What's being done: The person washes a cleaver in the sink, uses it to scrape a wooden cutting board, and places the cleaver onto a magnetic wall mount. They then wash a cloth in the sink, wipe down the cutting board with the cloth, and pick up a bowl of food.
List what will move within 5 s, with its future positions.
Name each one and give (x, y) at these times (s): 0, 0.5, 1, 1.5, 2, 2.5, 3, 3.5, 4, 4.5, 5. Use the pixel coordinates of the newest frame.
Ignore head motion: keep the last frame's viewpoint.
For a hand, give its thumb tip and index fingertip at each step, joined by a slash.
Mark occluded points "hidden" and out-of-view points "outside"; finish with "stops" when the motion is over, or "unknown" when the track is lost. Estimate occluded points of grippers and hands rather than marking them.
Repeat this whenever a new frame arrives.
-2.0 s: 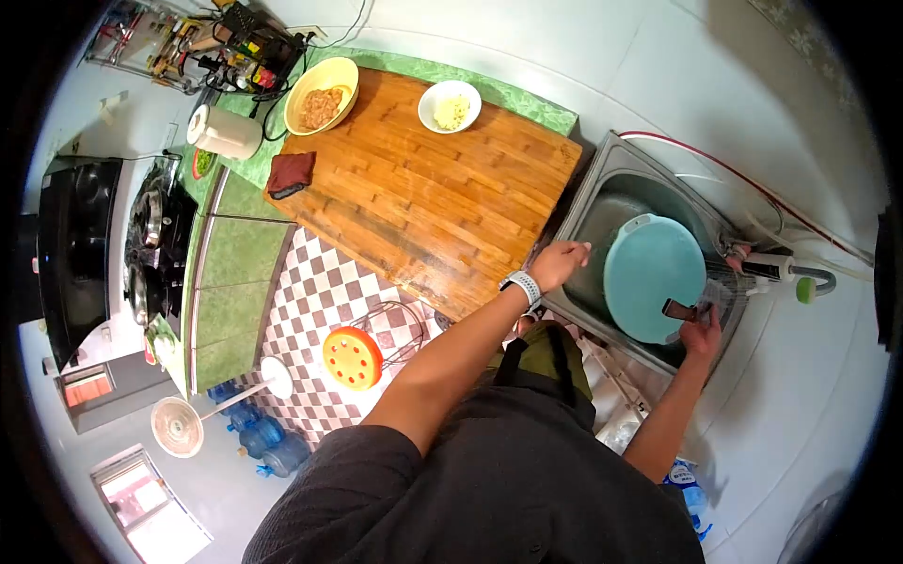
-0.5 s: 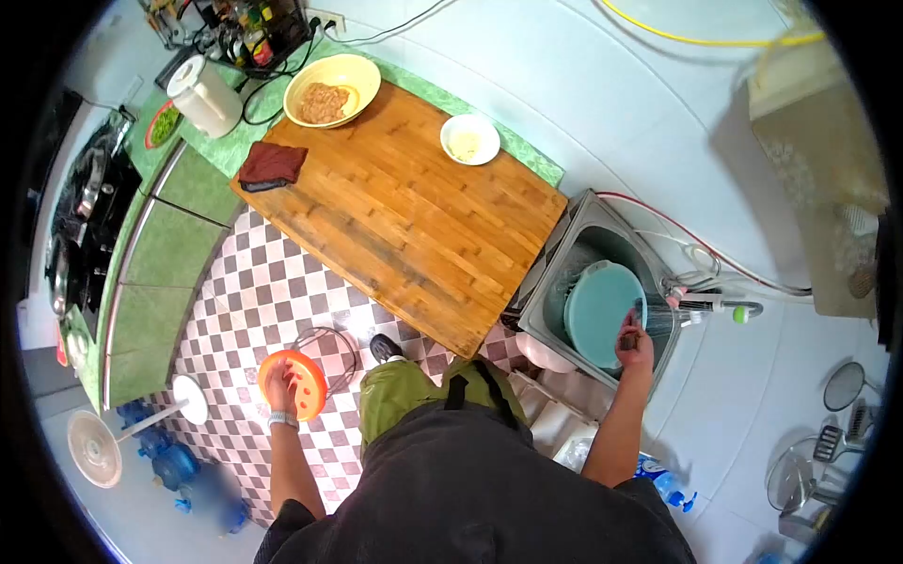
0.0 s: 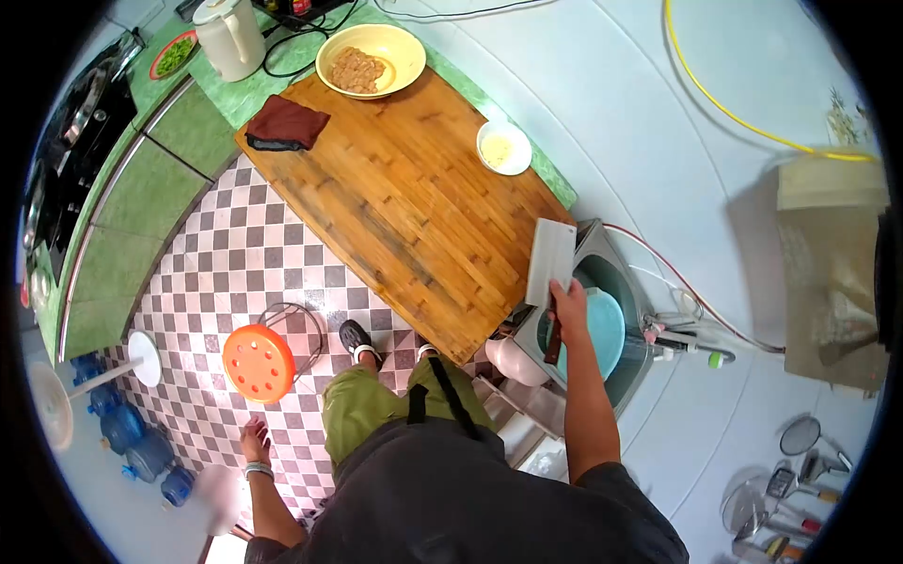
steel cleaver with brown handle: (552, 271) (500, 230) (456, 254) (451, 237) (450, 223) (437, 229) (421, 254) (417, 257) (414, 262) (480, 254) (393, 270)
left hand: (251, 423)/(255, 416) (300, 488)/(300, 481) (314, 479)/(313, 471) (310, 479)/(309, 472) (316, 485)/(316, 478) (317, 483)/(316, 476) (318, 483)/(316, 477) (314, 470)/(315, 463) (295, 443)/(294, 436) (260, 409)/(262, 402) (212, 326)/(218, 324)
right hand: (553, 279)/(555, 280) (505, 239)/(511, 234) (472, 264)/(481, 258) (462, 247)/(473, 243) (459, 235)/(470, 235) (453, 242)/(466, 237) (437, 260)/(448, 250) (437, 261)/(447, 252) (434, 270)/(444, 261) (483, 274)/(484, 260) (379, 317)/(402, 286)

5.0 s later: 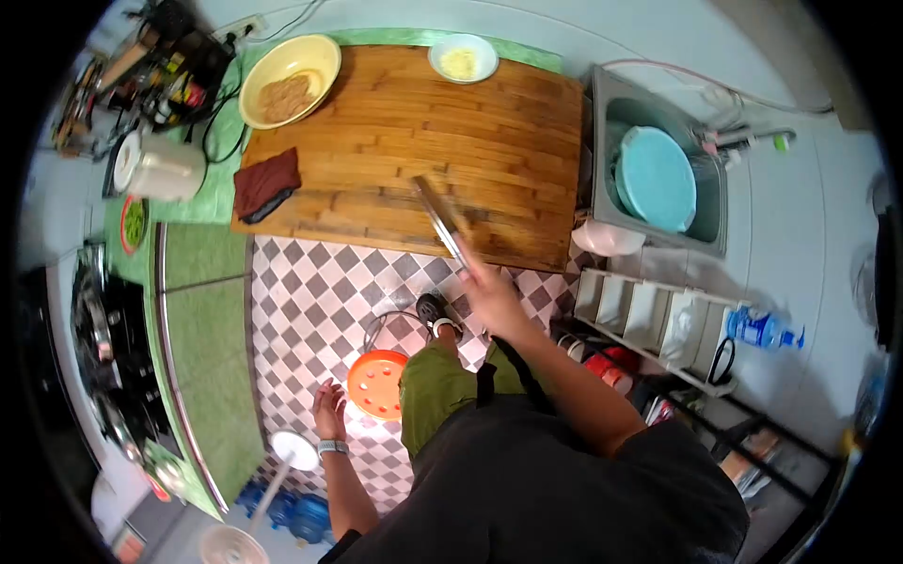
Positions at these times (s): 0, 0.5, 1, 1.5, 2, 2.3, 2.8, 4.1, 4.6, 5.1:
steel cleaver with brown handle: (443, 228) (414, 256) (451, 254) (412, 260) (481, 253) (633, 196) (695, 168) (724, 163) (655, 142) (362, 219)
left hand: (326, 387)/(330, 380) (319, 380)/(322, 373) (315, 379)/(318, 372) (311, 372)/(312, 364) (312, 370)/(312, 361) (314, 363)/(317, 354) (351, 385)/(345, 374) (337, 419)/(339, 409) (293, 420)/(298, 409) (272, 435)/(276, 428)
right hand: (460, 278)/(461, 238) (412, 310)/(418, 273) (442, 307)/(455, 273) (418, 317)/(421, 277) (480, 308)/(489, 272) (627, 244)/(640, 214) (698, 194)/(697, 181) (725, 185)/(726, 176) (658, 188)/(663, 164) (389, 256)/(372, 225)

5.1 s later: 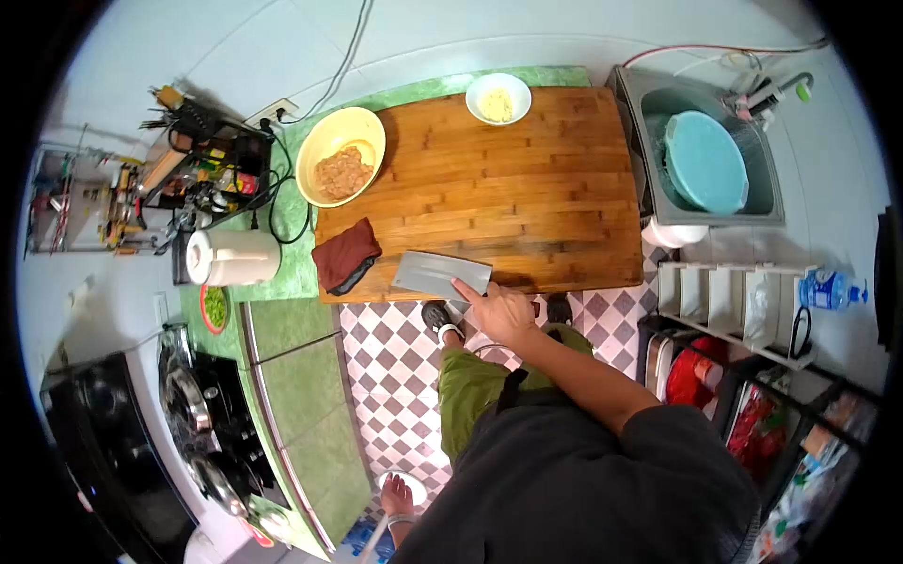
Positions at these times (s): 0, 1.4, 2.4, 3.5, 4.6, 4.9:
steel cleaver with brown handle: (449, 276) (476, 219) (526, 211) (757, 139) (657, 172) (442, 279)
left hand: (386, 479)/(390, 472) (283, 383)/(289, 379) (292, 377)/(296, 372) (388, 405)/(389, 400) (347, 388)/(353, 384) (310, 371)/(317, 367)
right hand: (480, 305)/(460, 280) (475, 255)/(489, 228) (520, 246)/(537, 224) (768, 161)/(769, 154) (674, 219)/(675, 203) (450, 321)/(457, 292)

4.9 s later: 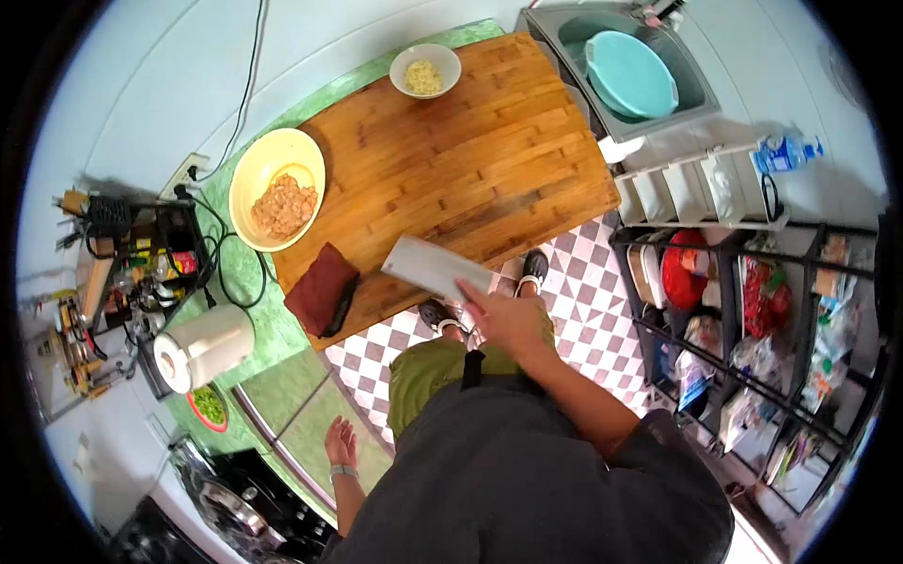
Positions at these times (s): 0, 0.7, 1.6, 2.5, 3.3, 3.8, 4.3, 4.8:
steel cleaver with brown handle: (443, 272) (501, 281) (587, 217) (465, 209) (487, 161) (508, 149) (518, 190) (570, 128)
left hand: (335, 424)/(339, 417) (305, 419)/(308, 412) (318, 429)/(321, 421) (311, 426)/(314, 419) (310, 436)/(312, 431) (303, 434)/(304, 429) (316, 434)/(318, 431) (354, 422)/(353, 414)
right hand: (470, 312)/(464, 279) (508, 320)/(510, 296) (585, 260)/(593, 236) (480, 249)/(483, 218) (489, 206)/(497, 181) (499, 182)/(508, 159) (526, 230)/(532, 206) (585, 161)/(586, 136)

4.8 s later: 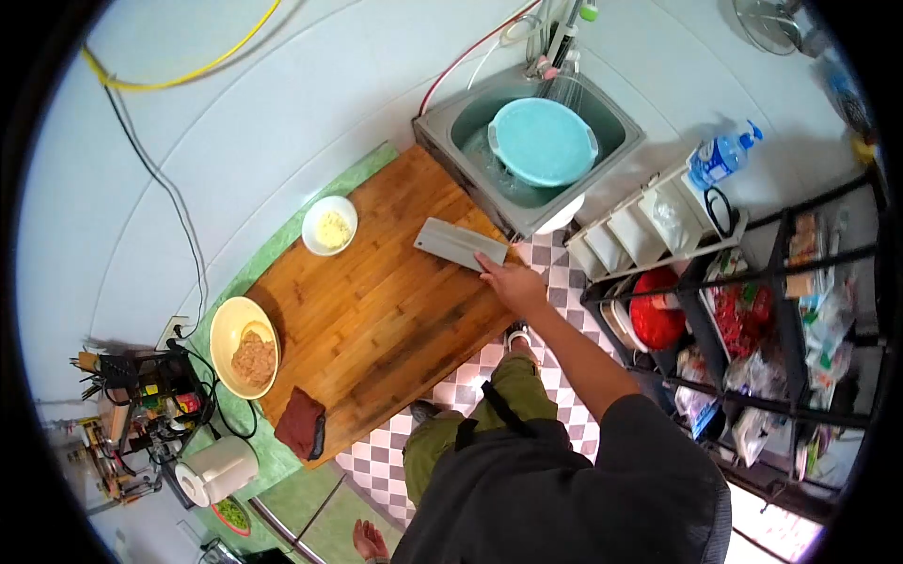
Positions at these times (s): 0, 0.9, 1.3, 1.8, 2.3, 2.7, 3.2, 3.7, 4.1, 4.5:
steel cleaver with brown handle: (466, 247) (577, 82) (565, 76) (521, 148) (446, 181) (446, 236) (440, 203) (457, 292) (461, 235) (493, 273)
left hand: (353, 523)/(353, 516) (441, 509)/(439, 503) (471, 517)/(471, 512) (449, 515)/(448, 509) (458, 508)/(454, 502) (612, 477)/(604, 476) (621, 474)/(613, 472) (638, 466)/(629, 464) (646, 464)/(637, 462) (616, 491)/(609, 488)
right hand: (488, 274)/(484, 248) (602, 100)/(596, 89) (583, 87)/(578, 90) (545, 160)/(541, 169) (471, 179)/(472, 187) (471, 222)/(476, 219) (466, 198)/(476, 201) (479, 271)/(483, 263) (488, 226)/(495, 227) (518, 273)/(523, 273)

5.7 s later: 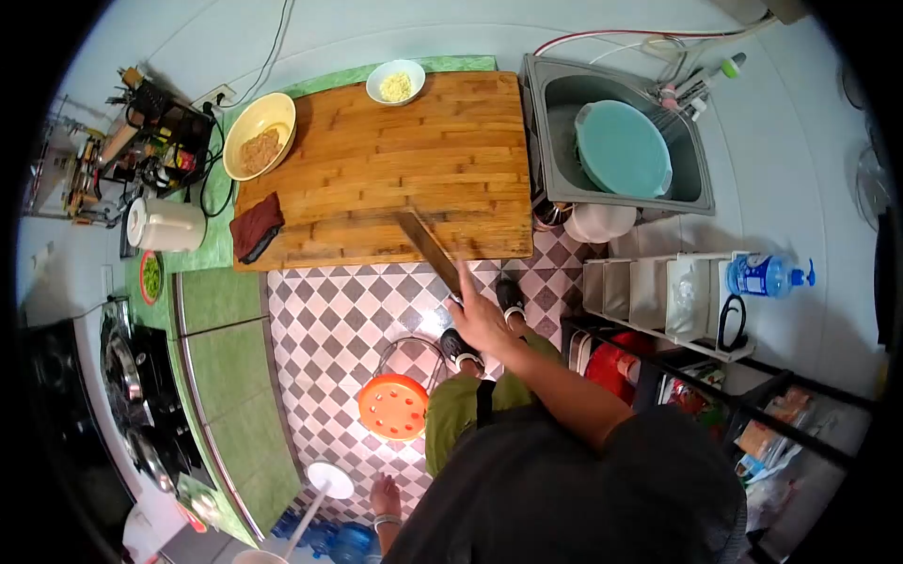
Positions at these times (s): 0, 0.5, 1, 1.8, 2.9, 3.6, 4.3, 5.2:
steel cleaver with brown handle: (435, 257) (443, 272) (579, 179) (679, 104) (696, 106) (689, 124) (551, 112) (319, 104)
left hand: (374, 476)/(380, 471) (326, 460)/(330, 452) (322, 442)/(327, 436) (408, 436)/(411, 431) (440, 452)/(440, 445) (427, 465)/(429, 456) (383, 468)/(384, 459) (286, 449)/(294, 443)
right hand: (451, 304)/(466, 259) (444, 323)/(445, 294) (580, 241)/(588, 207) (696, 138)/(690, 122) (717, 127)/(718, 132) (698, 138)/(701, 144) (577, 151)/(575, 124) (335, 139)/(335, 120)

